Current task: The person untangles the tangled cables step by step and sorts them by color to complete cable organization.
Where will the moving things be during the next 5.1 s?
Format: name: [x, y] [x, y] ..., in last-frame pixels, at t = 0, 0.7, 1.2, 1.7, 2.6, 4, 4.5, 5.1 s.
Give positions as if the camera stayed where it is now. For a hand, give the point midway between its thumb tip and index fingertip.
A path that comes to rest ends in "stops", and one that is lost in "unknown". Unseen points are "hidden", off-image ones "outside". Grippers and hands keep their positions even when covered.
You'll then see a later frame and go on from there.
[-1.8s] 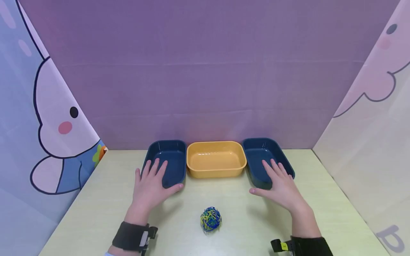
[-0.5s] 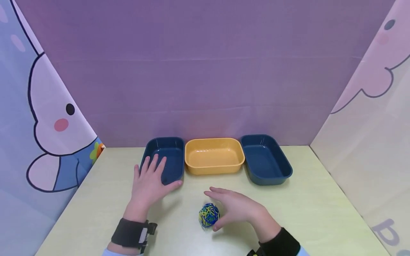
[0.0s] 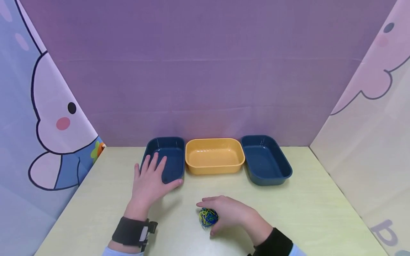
tangled ball of colored cables: [208, 216] [207, 218] [215, 201] [234, 178] [247, 173] [229, 182] [224, 186] [223, 189]
right hand: [201, 214] [203, 214] [207, 199] [225, 175] [237, 170] [221, 179] [216, 183] [215, 186]

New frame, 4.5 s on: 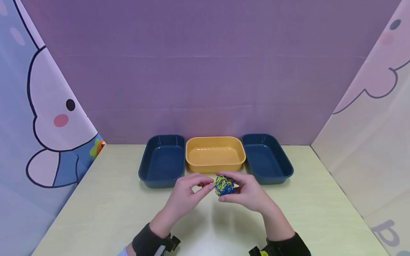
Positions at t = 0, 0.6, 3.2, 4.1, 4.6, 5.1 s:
tangled ball of colored cables: [224, 186] [223, 188] [247, 174] [263, 169] stops
left hand: [212, 181] [212, 184] [184, 168] [155, 155] [156, 155] [158, 154]
right hand: [216, 183] [215, 185] [238, 171] [254, 167] stops

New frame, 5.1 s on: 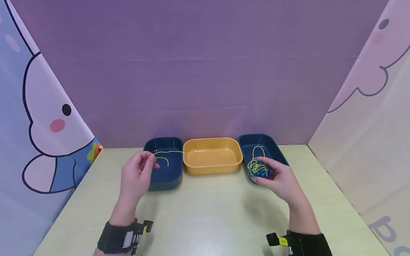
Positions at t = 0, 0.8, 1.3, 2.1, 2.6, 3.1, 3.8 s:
tangled ball of colored cables: [258, 169] [258, 168] [258, 168] [257, 169] [257, 169] [256, 169] [249, 170]
thin yellow cable: hidden [150, 148] [156, 160] [168, 171] [170, 164] stops
left hand: [155, 156] [140, 148] [149, 156] [153, 164] [154, 158] [165, 152] [179, 159]
right hand: [250, 166] [248, 166] [248, 166] [247, 167] [247, 167] [247, 167] [240, 168]

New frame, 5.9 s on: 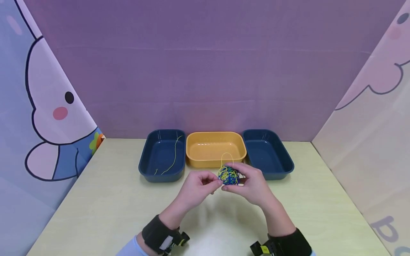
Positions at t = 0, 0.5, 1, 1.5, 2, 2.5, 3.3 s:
tangled ball of colored cables: [229, 176] [231, 175] [236, 172] [244, 168] [249, 167] [255, 164] [269, 163]
thin blue cable: hidden [218, 176] [217, 174] [210, 164] [206, 161] [199, 156] [188, 149]
left hand: [218, 180] [215, 177] [208, 173] [201, 168] [196, 166] [189, 160] [165, 150]
right hand: [222, 173] [224, 173] [230, 170] [237, 166] [241, 165] [249, 163] [262, 159]

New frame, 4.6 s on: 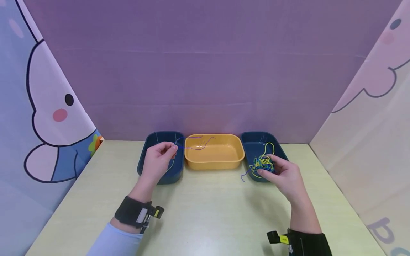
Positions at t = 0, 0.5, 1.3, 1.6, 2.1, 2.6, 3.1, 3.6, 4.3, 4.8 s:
tangled ball of colored cables: [263, 165] [263, 165] [262, 165] [262, 166] [261, 167] [263, 166] [263, 167] [261, 166] [245, 170] [235, 176]
thin blue cable: [191, 148] [200, 142] [210, 150] [213, 151] [215, 156] stops
left hand: [177, 146] [189, 138] [199, 145] [197, 147] [200, 145] [195, 145] [185, 148] [187, 151] [210, 165] [222, 173]
right hand: [256, 162] [257, 161] [256, 162] [256, 162] [255, 164] [257, 162] [257, 163] [255, 163] [238, 168] [229, 173]

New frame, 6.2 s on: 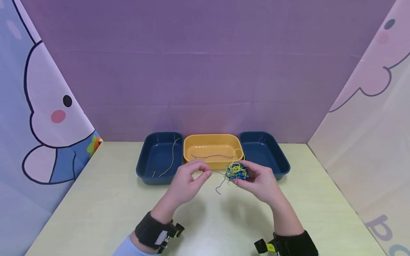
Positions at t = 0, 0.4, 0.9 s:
tangled ball of colored cables: [236, 172] [243, 168] [249, 166]
thin green cable: [218, 173] [216, 167] [214, 163]
left hand: [208, 169] [199, 162] [189, 157]
right hand: [231, 170] [238, 167] [246, 166]

